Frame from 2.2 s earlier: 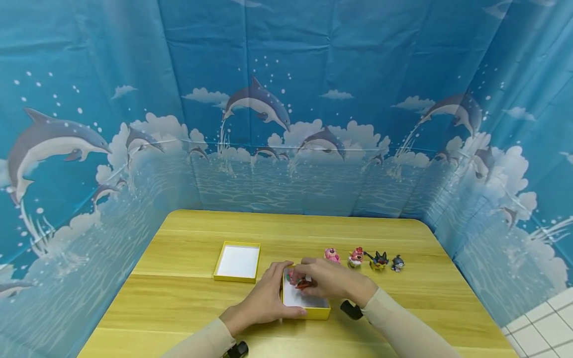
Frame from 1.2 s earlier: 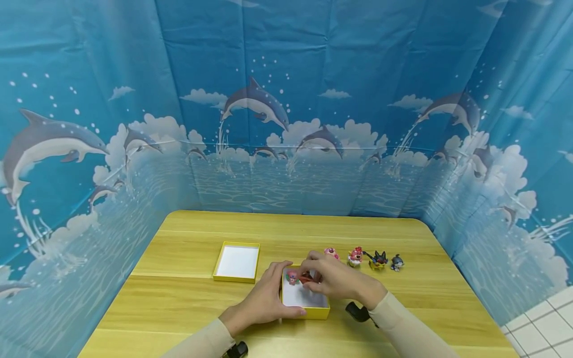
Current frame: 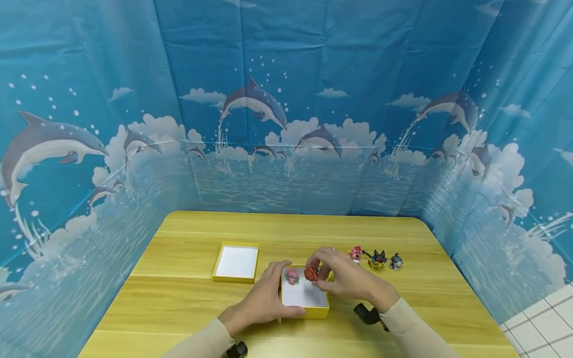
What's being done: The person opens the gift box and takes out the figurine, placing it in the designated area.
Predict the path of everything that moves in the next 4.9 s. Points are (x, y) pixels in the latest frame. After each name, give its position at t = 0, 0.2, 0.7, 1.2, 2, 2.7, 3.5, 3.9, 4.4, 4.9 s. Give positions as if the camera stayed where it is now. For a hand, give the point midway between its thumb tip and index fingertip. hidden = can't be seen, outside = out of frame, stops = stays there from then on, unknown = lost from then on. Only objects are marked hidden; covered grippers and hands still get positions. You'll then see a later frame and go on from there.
red-brown figurine: (312, 273) (313, 272) (322, 268) (333, 264) (355, 262) (375, 261) (385, 266) (385, 270) (386, 275) (384, 275)
right hand: (319, 277) (321, 275) (328, 272) (336, 268) (357, 266) (376, 261) (386, 264) (386, 272) stops

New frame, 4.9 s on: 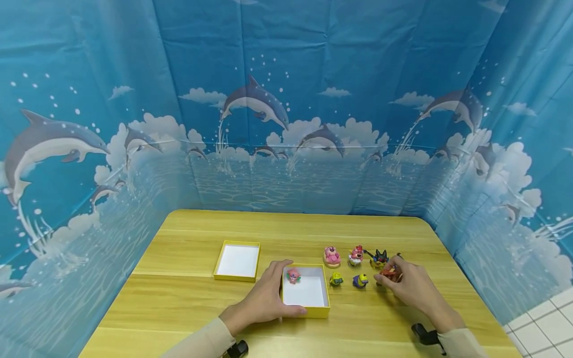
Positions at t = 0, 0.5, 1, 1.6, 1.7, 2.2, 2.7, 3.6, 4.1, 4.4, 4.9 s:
right hand: (388, 276) (387, 275) (388, 274) (393, 263) (391, 261) (363, 262) (329, 270) (302, 279) stops

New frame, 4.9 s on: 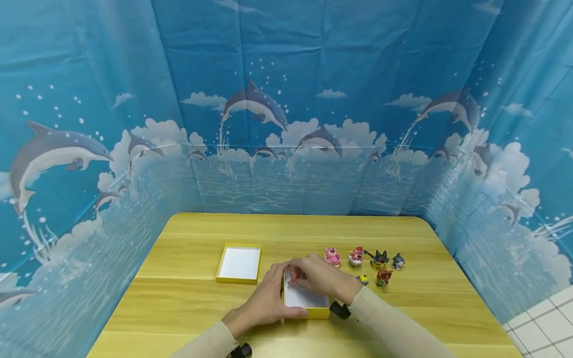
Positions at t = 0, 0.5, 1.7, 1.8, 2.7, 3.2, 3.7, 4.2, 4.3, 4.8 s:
small pink and green figurine: (293, 278) (294, 278) (308, 272) (310, 272) (330, 266) (344, 261) (359, 258) (372, 259) (375, 259) (390, 261)
right hand: (302, 281) (305, 277) (317, 271) (319, 270) (341, 265) (355, 257) (368, 255) (383, 255) (387, 255) (400, 256)

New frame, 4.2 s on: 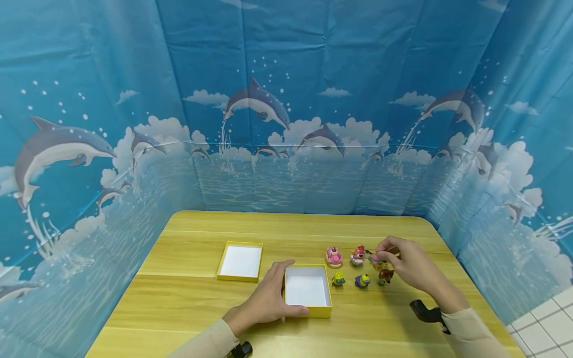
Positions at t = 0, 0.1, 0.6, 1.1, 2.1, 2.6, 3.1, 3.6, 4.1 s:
small pink and green figurine: (374, 259) (377, 259) (393, 260) (403, 264) (405, 277) stops
right hand: (386, 254) (389, 254) (402, 256) (414, 260) (416, 272) (414, 274) (411, 276) (412, 274) (413, 266)

